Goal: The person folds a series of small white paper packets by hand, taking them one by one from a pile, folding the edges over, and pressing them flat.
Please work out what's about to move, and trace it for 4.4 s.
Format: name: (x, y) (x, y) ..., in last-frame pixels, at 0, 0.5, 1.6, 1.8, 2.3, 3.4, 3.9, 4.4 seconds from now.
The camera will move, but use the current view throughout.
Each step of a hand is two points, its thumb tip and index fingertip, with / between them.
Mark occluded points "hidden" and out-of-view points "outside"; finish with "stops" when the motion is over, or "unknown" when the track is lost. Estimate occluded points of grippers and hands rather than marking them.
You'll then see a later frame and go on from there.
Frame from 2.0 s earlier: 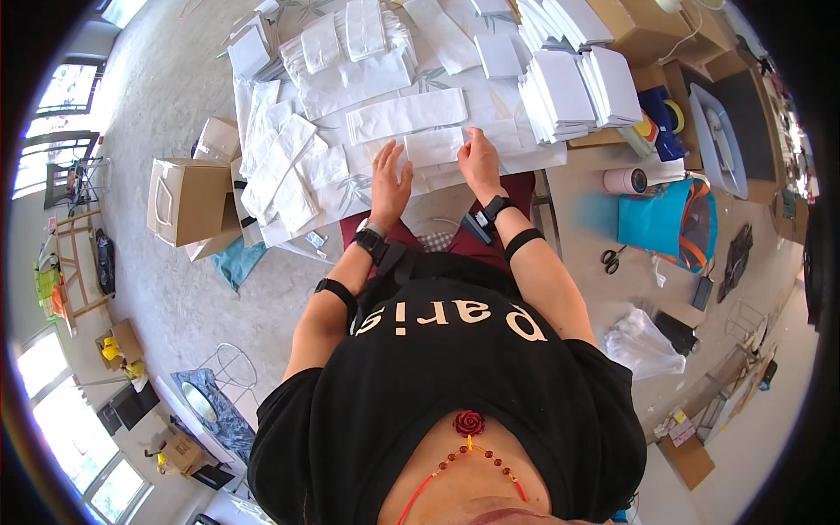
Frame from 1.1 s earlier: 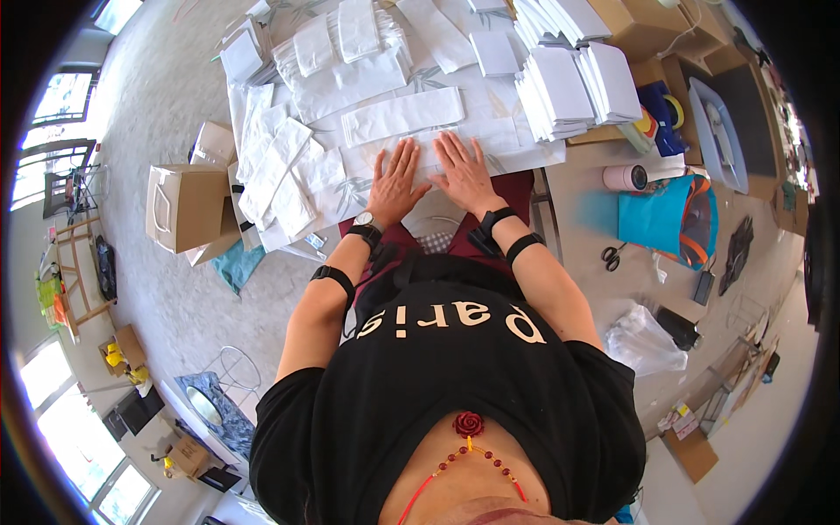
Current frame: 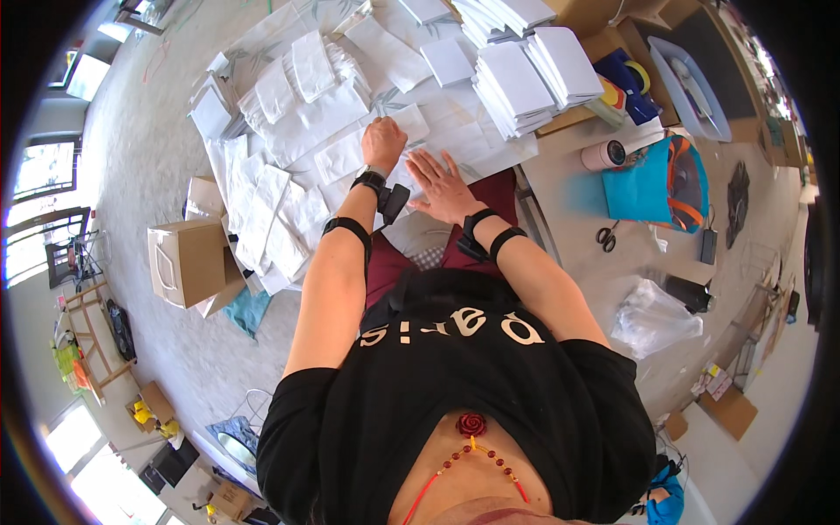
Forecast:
white paper strip: (361, 146) (362, 146) (282, 148) (337, 156) (357, 193) (388, 178) (389, 177) (374, 179)
left hand: (401, 131)/(395, 131) (407, 134)/(402, 132) (287, 170)/(285, 161) (340, 174)/(338, 168) (354, 182)/(348, 175) (353, 197)/(340, 209) (359, 198)/(343, 204) (341, 196)/(327, 202)
right hand: (412, 202)/(410, 161) (413, 201)/(412, 161) (379, 175)/(373, 155) (351, 175)/(348, 162) (358, 175)/(361, 168) (440, 172)/(443, 174) (443, 167)/(446, 172) (429, 169)/(434, 180)

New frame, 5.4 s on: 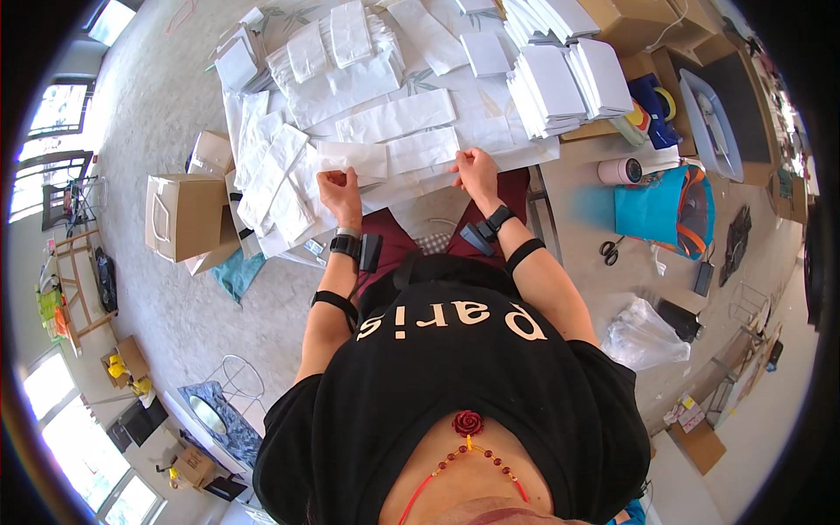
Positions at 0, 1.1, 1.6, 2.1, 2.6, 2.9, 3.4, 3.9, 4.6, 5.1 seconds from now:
white paper strip: (482, 134) (479, 134) (481, 136) (476, 134) (469, 134) (468, 133) (458, 135) (433, 141) stops
left hand: (352, 168)/(339, 175) (350, 169)/(338, 176) (358, 167)/(344, 164) (448, 151)/(444, 133) (452, 153)/(447, 132) (453, 154)/(448, 133) (454, 156)/(450, 133) (414, 139)/(420, 148) (407, 152)/(401, 157) (405, 155)/(399, 159)
right hand: (457, 152)/(457, 160) (491, 143)/(501, 139) (500, 141)/(514, 132) (503, 139)/(514, 135) (497, 131)/(503, 128) (490, 130)/(498, 122) (459, 136)/(466, 121) (423, 160)/(425, 141) (470, 142)/(471, 134) (466, 137)/(466, 129)

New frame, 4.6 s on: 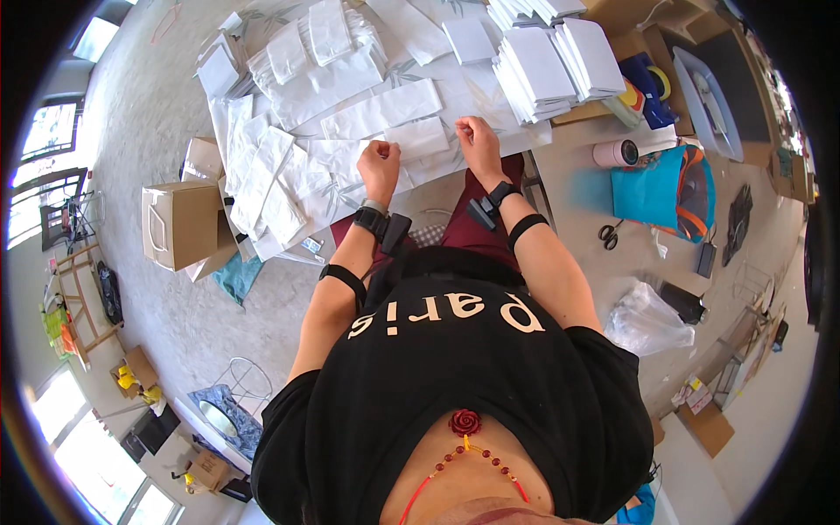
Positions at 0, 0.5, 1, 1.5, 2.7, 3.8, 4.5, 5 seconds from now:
white paper strip: (344, 160) (344, 160) (344, 160) (344, 160) (344, 160) (326, 177) (256, 211) (298, 175)
left hand: (395, 145)/(389, 150) (393, 148)/(388, 153) (394, 148)/(389, 152) (394, 148)/(389, 152) (424, 157)/(412, 130) (317, 161)/(302, 160) (353, 140)/(329, 128) (377, 173)/(330, 156)
right hand: (459, 131)/(459, 123) (455, 126)/(454, 118) (450, 126)/(449, 118) (440, 128)/(437, 122) (443, 145)/(434, 123) (448, 144)/(435, 119) (353, 132)/(372, 130) (406, 95)/(409, 96)

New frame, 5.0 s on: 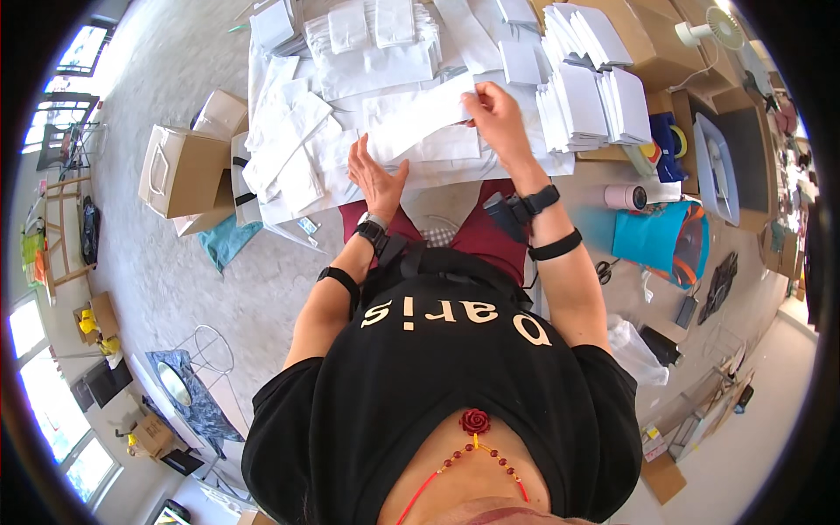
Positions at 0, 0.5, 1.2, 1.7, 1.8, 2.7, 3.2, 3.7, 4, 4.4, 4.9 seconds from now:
white paper strip: (420, 118) (460, 135) (464, 140) (464, 140) (464, 139) (447, 141) (467, 138) (473, 139) (475, 139) (483, 137) (463, 137)
left hand: (405, 164)/(366, 136) (399, 162)/(395, 147) (400, 162)/(399, 149) (400, 161)/(399, 148) (400, 161)/(399, 148) (400, 160)/(399, 148) (392, 151)/(385, 148) (405, 144)/(401, 141) (411, 144)/(406, 136) (435, 141)/(423, 136) (428, 136)/(422, 128)
right hand: (463, 96)/(463, 98) (517, 120)/(515, 121) (523, 136)/(529, 134) (523, 138)/(528, 138) (523, 138)/(528, 138) (461, 144)/(459, 130) (425, 153)/(423, 136) (422, 159)/(419, 134) (422, 158)/(418, 133) (437, 152)/(436, 130) (471, 141)/(478, 134)

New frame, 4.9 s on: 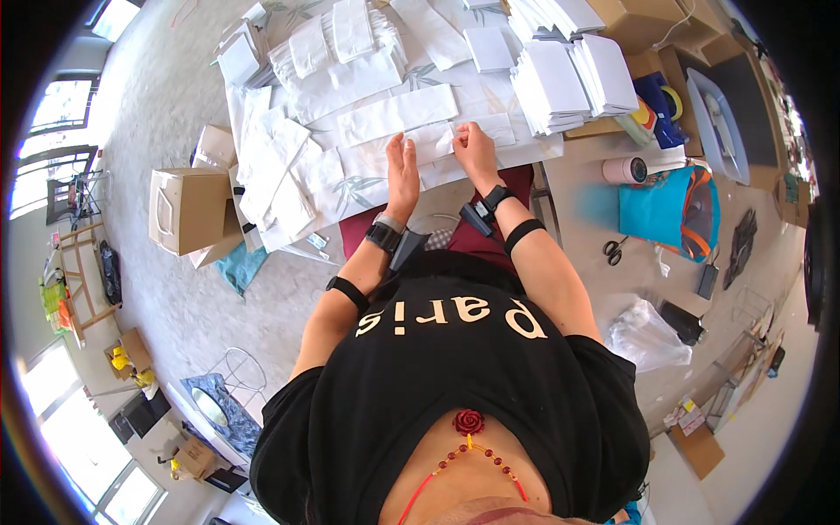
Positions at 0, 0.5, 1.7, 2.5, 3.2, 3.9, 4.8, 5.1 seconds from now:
white paper strip: (436, 139) (432, 141) (432, 143) (483, 131) stops
white paper strip: (398, 114) (398, 114) (398, 114) (388, 115) (388, 114) (403, 109) (360, 134) (366, 155)
left hand: (405, 143)/(400, 134) (406, 157)/(391, 137) (431, 177)/(412, 139) (430, 118)/(430, 114) (429, 110)/(424, 109) (386, 101)/(385, 99) (297, 151)/(302, 141) (289, 166)/(296, 151)
right hand: (454, 138)/(460, 129) (455, 141)/(461, 128) (446, 149)/(446, 129) (436, 173)/(443, 134) unknown

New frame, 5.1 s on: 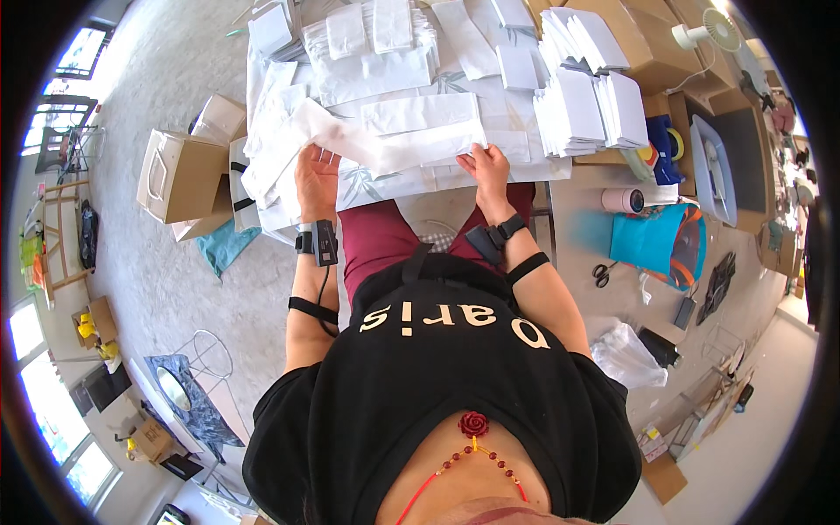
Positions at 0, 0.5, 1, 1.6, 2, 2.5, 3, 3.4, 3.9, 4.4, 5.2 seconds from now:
left hand: (306, 144)/(314, 131) (292, 148)/(301, 134) (290, 135)/(299, 122) (284, 136)/(293, 123) (279, 142)/(289, 126) (277, 147)/(287, 128) (278, 150)/(285, 132) (276, 153)/(285, 136) (273, 154)/(282, 136) stops
right hand: (475, 144)/(470, 145) (473, 157)/(470, 166) (473, 156)/(469, 162) (471, 153)/(468, 161) (475, 152)/(472, 159) (474, 153)/(472, 160) (474, 153)/(471, 158) (474, 153)/(471, 159) (475, 153)/(473, 160) (475, 154)/(473, 160) (475, 153)/(485, 150)

